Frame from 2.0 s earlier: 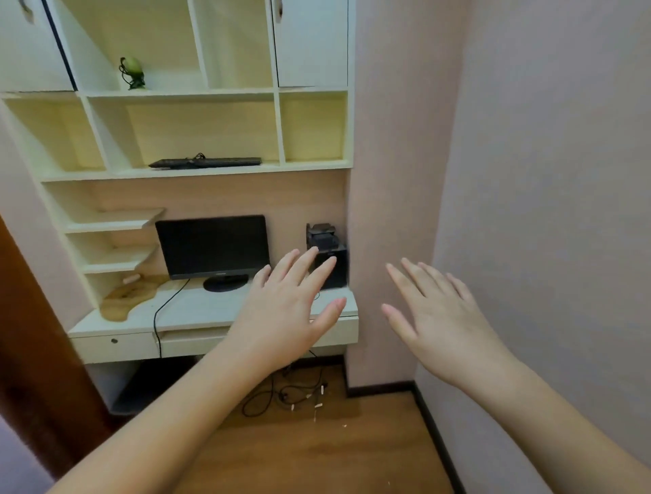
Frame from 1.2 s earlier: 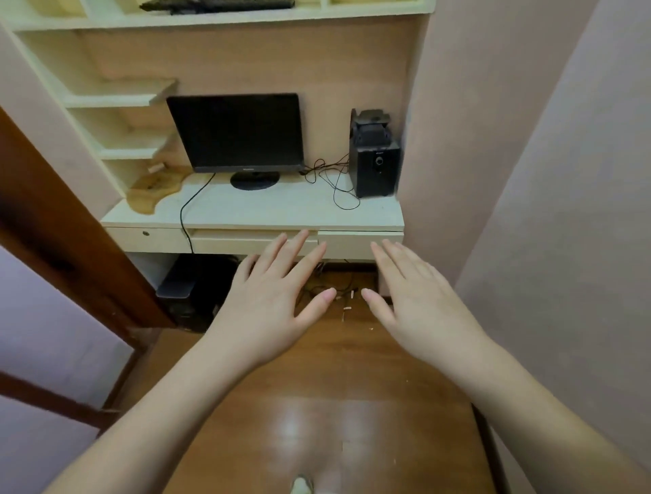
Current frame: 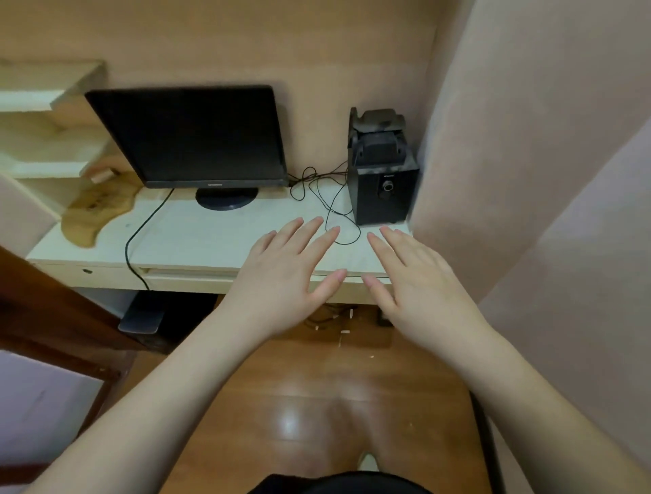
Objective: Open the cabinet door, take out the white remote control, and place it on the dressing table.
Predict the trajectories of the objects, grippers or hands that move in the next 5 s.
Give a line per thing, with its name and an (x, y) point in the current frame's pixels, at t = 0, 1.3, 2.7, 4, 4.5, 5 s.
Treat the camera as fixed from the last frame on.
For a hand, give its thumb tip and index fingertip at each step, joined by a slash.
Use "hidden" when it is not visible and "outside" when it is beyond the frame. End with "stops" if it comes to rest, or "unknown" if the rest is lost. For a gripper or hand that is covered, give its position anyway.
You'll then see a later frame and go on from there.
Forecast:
left hand: (343, 269)/(337, 222) outside unknown
right hand: (367, 274)/(371, 238) outside unknown

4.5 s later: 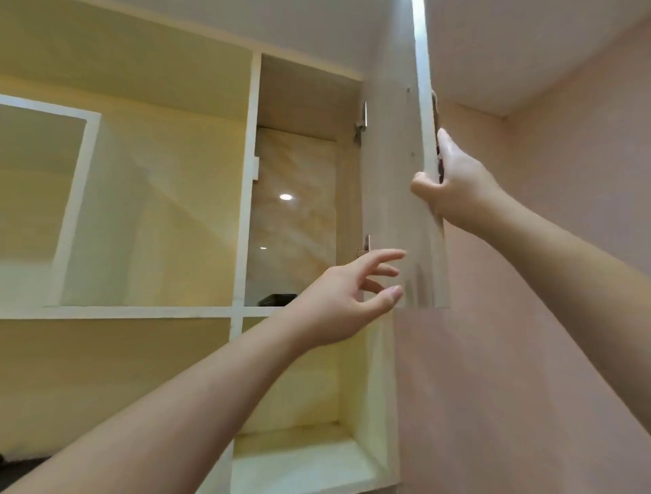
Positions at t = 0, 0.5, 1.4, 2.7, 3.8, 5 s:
cream cabinet door with metal handle: (402, 163) (430, 169) (420, 222) stops
white remote with orange keypad: hidden (319, 302) (319, 302) (316, 301) (303, 288) (291, 331)
left hand: (399, 284)/(406, 250) (343, 289)/(347, 265) (286, 309)/(291, 284) (321, 308)/(314, 290) (303, 301)/(297, 266) (265, 341)/(268, 323)
right hand: (412, 177)/(431, 137) (453, 211)/(480, 154) (337, 272)/(331, 247) (341, 287)/(315, 274) (334, 286)/(318, 275) (335, 328)/(327, 327)

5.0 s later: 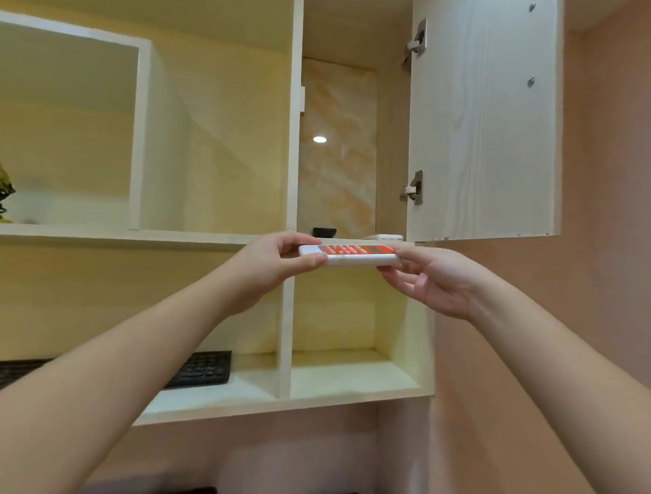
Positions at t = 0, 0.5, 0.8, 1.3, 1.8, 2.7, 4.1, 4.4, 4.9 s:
white remote with orange keypad: (348, 254) (406, 337) (541, 422) hidden hidden hidden hidden hidden hidden
left hand: (327, 260)/(325, 247) (368, 342)/(372, 321) (492, 426)/(495, 397) outside unknown
right hand: (388, 253)/(379, 254) (468, 335)/(455, 340) outside/(612, 431) unknown

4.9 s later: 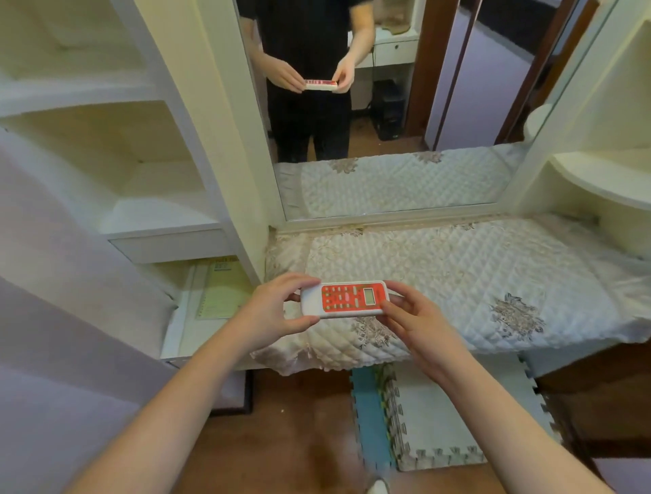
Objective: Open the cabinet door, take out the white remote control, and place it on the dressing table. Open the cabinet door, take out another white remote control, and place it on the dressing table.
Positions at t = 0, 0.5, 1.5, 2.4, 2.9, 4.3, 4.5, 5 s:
white remote with orange keypad: (345, 298) (325, 271) (339, 250) (341, 253) (340, 255) (340, 255) (340, 255) hidden
left hand: (318, 317)/(321, 279) (306, 284)/(306, 253) (326, 261)/(323, 243) (329, 262)/(326, 247) (324, 256)/(316, 240) (206, 368)/(176, 349) (124, 473)/(77, 463) outside
right hand: (381, 301)/(379, 285) (351, 272)/(352, 258) (365, 248)/(360, 245) (369, 249)/(365, 248) (367, 250)/(365, 250) (234, 343)/(224, 318) (172, 417)/(159, 384) outside

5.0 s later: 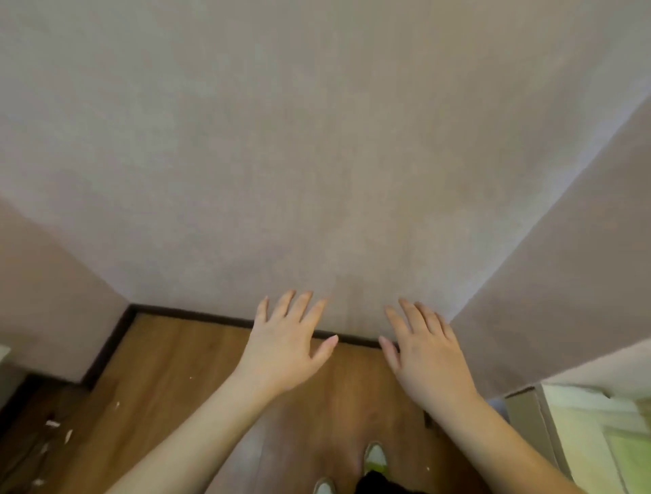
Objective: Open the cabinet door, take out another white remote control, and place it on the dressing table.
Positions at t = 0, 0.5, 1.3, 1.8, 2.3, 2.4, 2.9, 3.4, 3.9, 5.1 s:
left hand: (334, 334)/(323, 293) (234, 307)/(209, 280) outside outside outside outside unknown
right hand: (385, 339)/(395, 315) (278, 288)/(280, 273) outside outside outside outside unknown

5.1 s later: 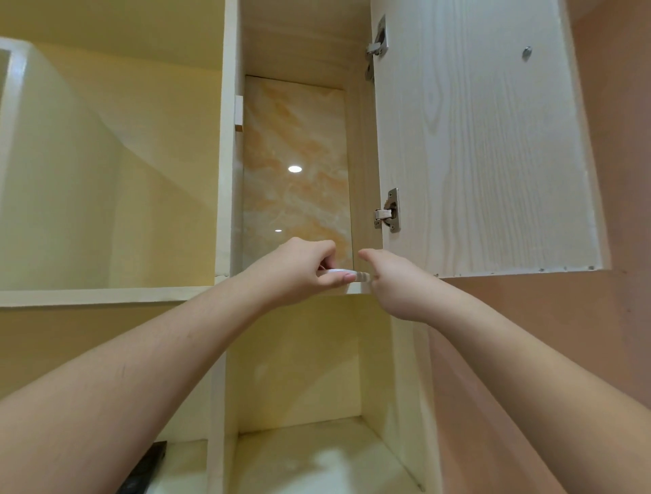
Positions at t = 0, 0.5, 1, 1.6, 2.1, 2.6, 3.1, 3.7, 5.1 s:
white remote with orange keypad and black logo: (346, 274) (318, 269) (309, 251) (309, 264) (284, 369) outside hidden hidden hidden
left hand: (355, 274)/(326, 273) (316, 278)/(321, 248) (293, 269)/(302, 224) (278, 292)/(284, 234) (213, 397)/(233, 329) outside unknown
right hand: (376, 272)/(359, 247) (352, 266)/(339, 264) (352, 249)/(333, 244) (356, 273)/(353, 255) (334, 391)/(329, 371) outside unknown

